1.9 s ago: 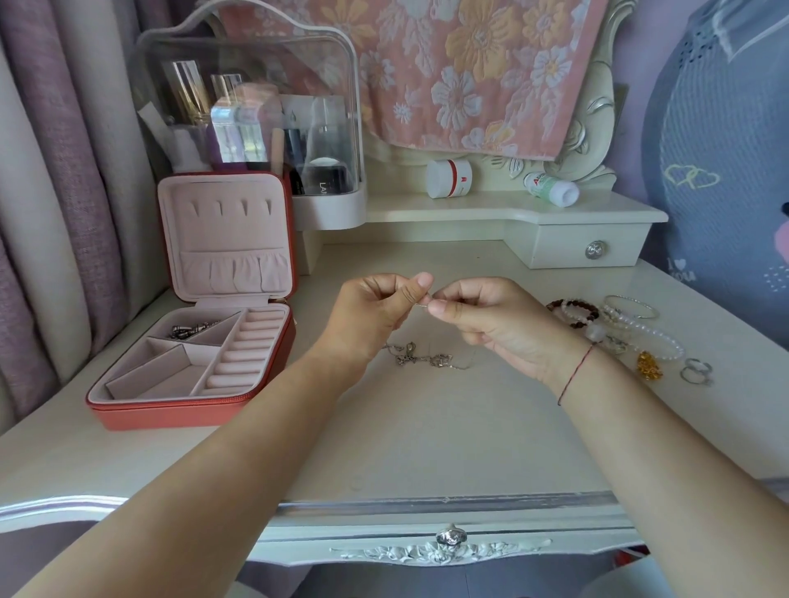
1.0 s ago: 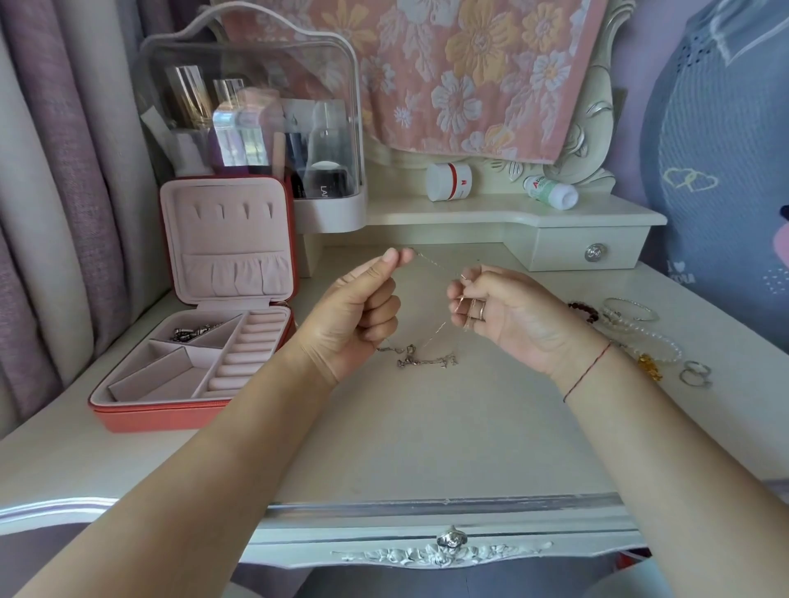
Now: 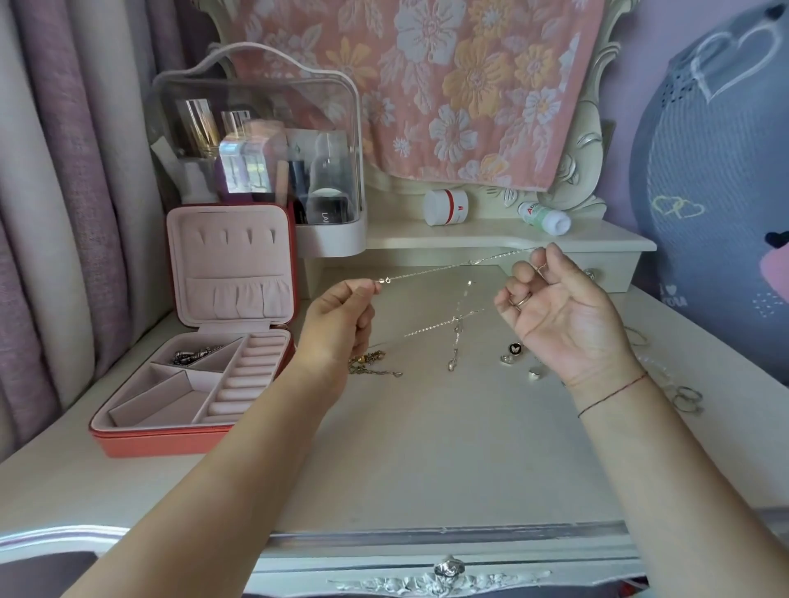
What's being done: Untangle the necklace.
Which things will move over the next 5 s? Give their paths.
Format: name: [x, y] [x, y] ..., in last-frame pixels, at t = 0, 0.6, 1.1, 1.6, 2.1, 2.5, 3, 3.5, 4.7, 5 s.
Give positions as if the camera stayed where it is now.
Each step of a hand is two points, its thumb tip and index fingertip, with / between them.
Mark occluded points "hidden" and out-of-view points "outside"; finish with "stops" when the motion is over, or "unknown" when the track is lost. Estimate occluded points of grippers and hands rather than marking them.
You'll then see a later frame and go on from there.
thin silver chain necklace with pendant: [456, 314] [456, 325] [455, 351] [467, 368] [434, 358] [425, 371] [431, 347] [435, 322] [483, 339] [477, 323]
left hand: [367, 287]/[378, 292] [406, 312]/[400, 312] [459, 343]/[458, 348] [462, 359]/[463, 352] [436, 317]/[439, 331] [430, 311]/[434, 324] [401, 312]/[404, 319] [389, 309]/[384, 318] [434, 351]/[432, 354] [462, 370]/[461, 359]
right hand: [547, 242]/[538, 257] [510, 264]/[511, 291] [503, 270]/[506, 293] [512, 268]/[515, 289] [441, 324]/[447, 346] [424, 343]/[418, 346] [450, 299]/[463, 332] [511, 259]/[507, 269] [496, 206]/[481, 216] [476, 172]/[465, 179]

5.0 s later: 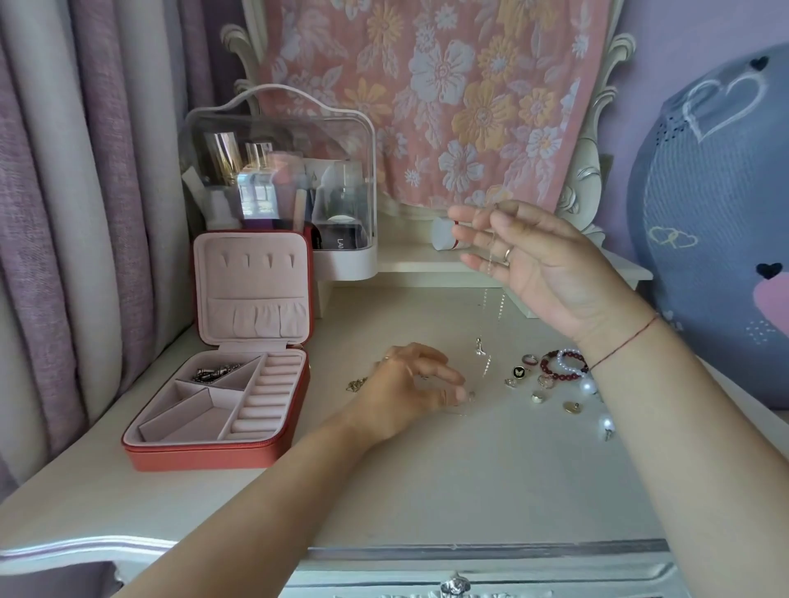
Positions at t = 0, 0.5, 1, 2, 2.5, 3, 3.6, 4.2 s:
thin silver chain necklace with pendant: [486, 351] [492, 337] [488, 333] [466, 390] [441, 393] stops
left hand: [470, 393]/[468, 383] [442, 378]/[456, 376] [422, 355]/[431, 365] [423, 324]/[428, 329] [432, 334]/[436, 342] [431, 332]/[433, 342] [444, 343]/[448, 346] [441, 349]/[440, 351]
right hand: [488, 219]/[478, 224] [531, 204]/[521, 207] [568, 220]/[557, 220] [502, 313]/[478, 284] [436, 353]/[437, 348] [448, 347]/[447, 354] [456, 340]/[464, 347] [446, 349]/[447, 350]

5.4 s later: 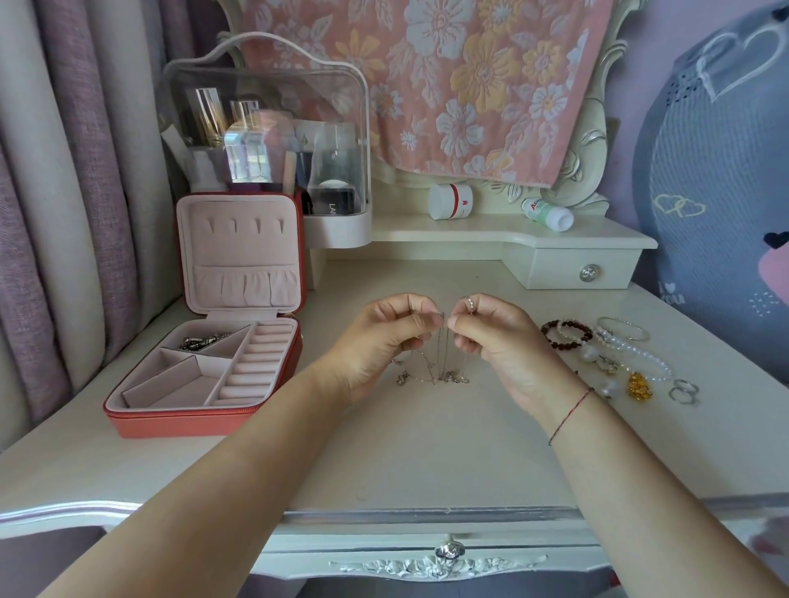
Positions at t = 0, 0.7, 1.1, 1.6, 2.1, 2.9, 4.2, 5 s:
left hand: [444, 325]/[440, 321] [442, 324]/[444, 321] [438, 319]/[438, 317] [428, 312]/[428, 307] [435, 307]/[427, 310] [418, 294]/[427, 277] [419, 265]/[438, 245] [407, 378]/[404, 370]
right hand: [446, 320]/[451, 322] [452, 316]/[448, 323] [446, 310]/[449, 317] [444, 313]/[445, 319] [454, 311]/[457, 312] [454, 315]/[447, 334] [418, 339]/[411, 344] [492, 288]/[483, 302]

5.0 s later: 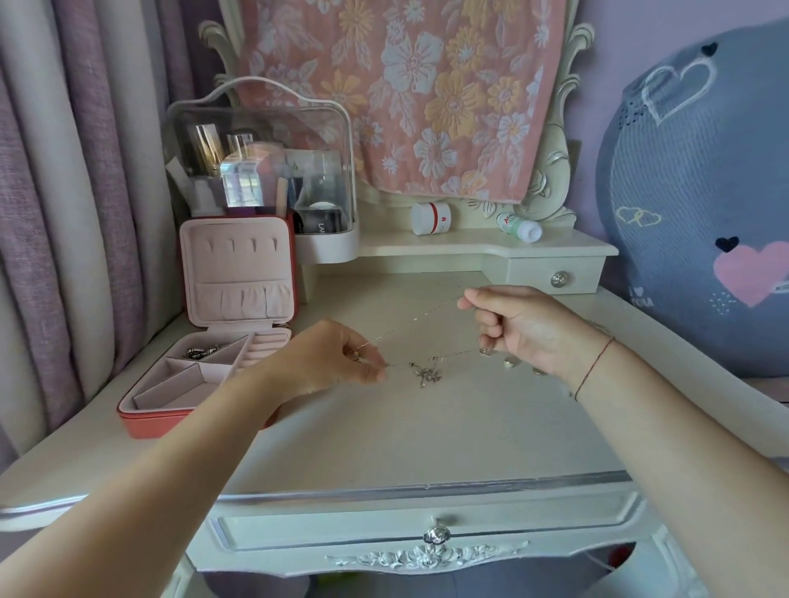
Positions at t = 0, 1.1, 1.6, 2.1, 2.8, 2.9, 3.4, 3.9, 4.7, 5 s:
thin silver chain necklace with pendant: [428, 367] [434, 349] [436, 347] [439, 348] [446, 357] [448, 358] [451, 364] [441, 366] [427, 380] [428, 390]
left hand: [391, 375]/[388, 368] [405, 317]/[353, 323] [403, 336]/[370, 347] [372, 332]/[372, 327] [381, 318]/[376, 326] [386, 324]/[380, 332] [444, 322]/[436, 318] [428, 322]/[428, 327] [433, 317]/[429, 325] [437, 317]/[435, 325]
right hand: [463, 292]/[455, 305] [449, 321]/[453, 326] [463, 293]/[463, 297] [449, 284]/[460, 300] [438, 327]/[436, 328] [435, 320]/[439, 325] [437, 303]/[437, 318] [438, 316]/[442, 315] [449, 327]/[449, 321] [420, 339]/[428, 337]

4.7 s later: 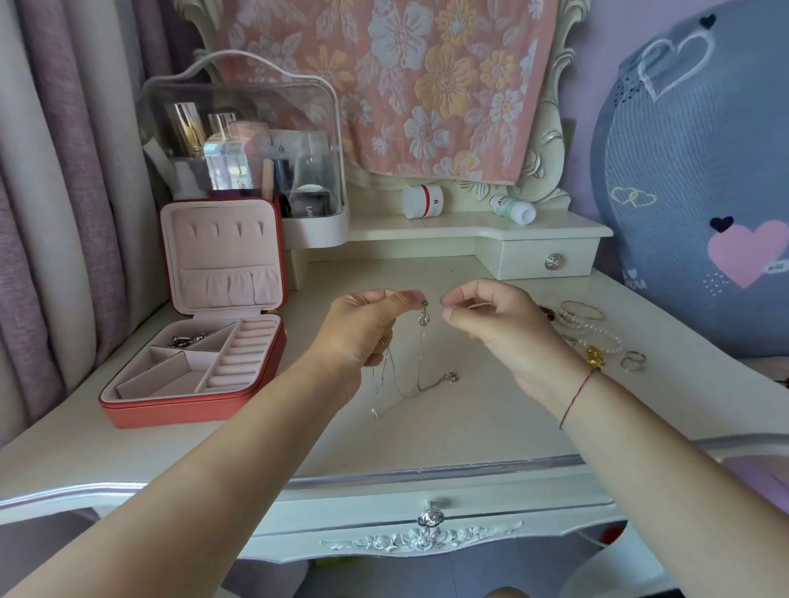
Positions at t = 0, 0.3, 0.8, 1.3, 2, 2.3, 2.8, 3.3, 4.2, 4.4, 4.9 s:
thin silver chain necklace with pendant: [419, 364] [420, 373] [431, 336] [447, 363] [446, 359] [450, 358] [448, 357] [444, 354] [445, 340] [417, 361] [396, 358]
left hand: [424, 299]/[420, 307] [428, 299]/[426, 307] [416, 283]/[417, 289] [423, 288]/[419, 285] [418, 284]/[413, 290] [438, 288]/[430, 303] [407, 277]/[407, 281] [427, 305]/[420, 307] [413, 296]/[433, 307] [406, 277]/[431, 284] [392, 261]/[417, 262]
right hand: [441, 309]/[441, 303] [412, 322]/[420, 320] [435, 273]/[430, 272] [421, 280]/[424, 285] [416, 287]/[418, 292] [422, 286]/[432, 288] [430, 276]/[451, 297] [485, 237]/[469, 219] [496, 241]/[474, 226] [435, 302]/[422, 296] [395, 367]/[401, 361]

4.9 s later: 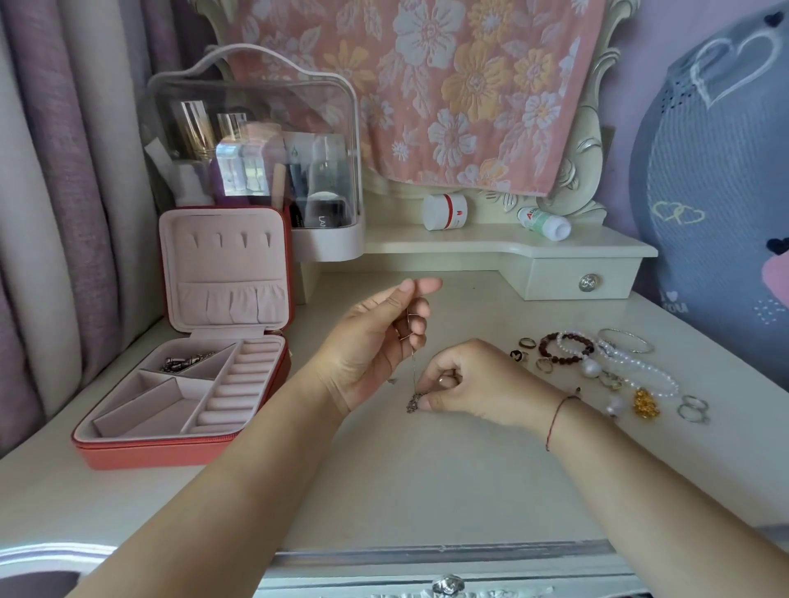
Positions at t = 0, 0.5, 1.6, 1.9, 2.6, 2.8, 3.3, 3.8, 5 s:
thin silver chain necklace with pendant: [414, 397] [430, 357] [444, 336] [435, 354] [434, 364] [437, 353] [454, 337] [452, 324] [465, 367]
left hand: [414, 285]/[442, 286] [418, 294]/[438, 296] [426, 304]/[441, 302] [430, 308]/[445, 310] [432, 306]/[449, 306] [425, 301]/[444, 295] [433, 313]/[443, 296] [447, 326]/[438, 359] [470, 336]/[477, 336]
right hand: [412, 404]/[419, 398] [446, 335]/[466, 346] [480, 299]/[499, 327] [447, 330]/[459, 353] [422, 356]/[426, 362] [448, 323]/[443, 333] [498, 285]/[499, 300] [504, 274]/[495, 290] [477, 299]/[467, 310]

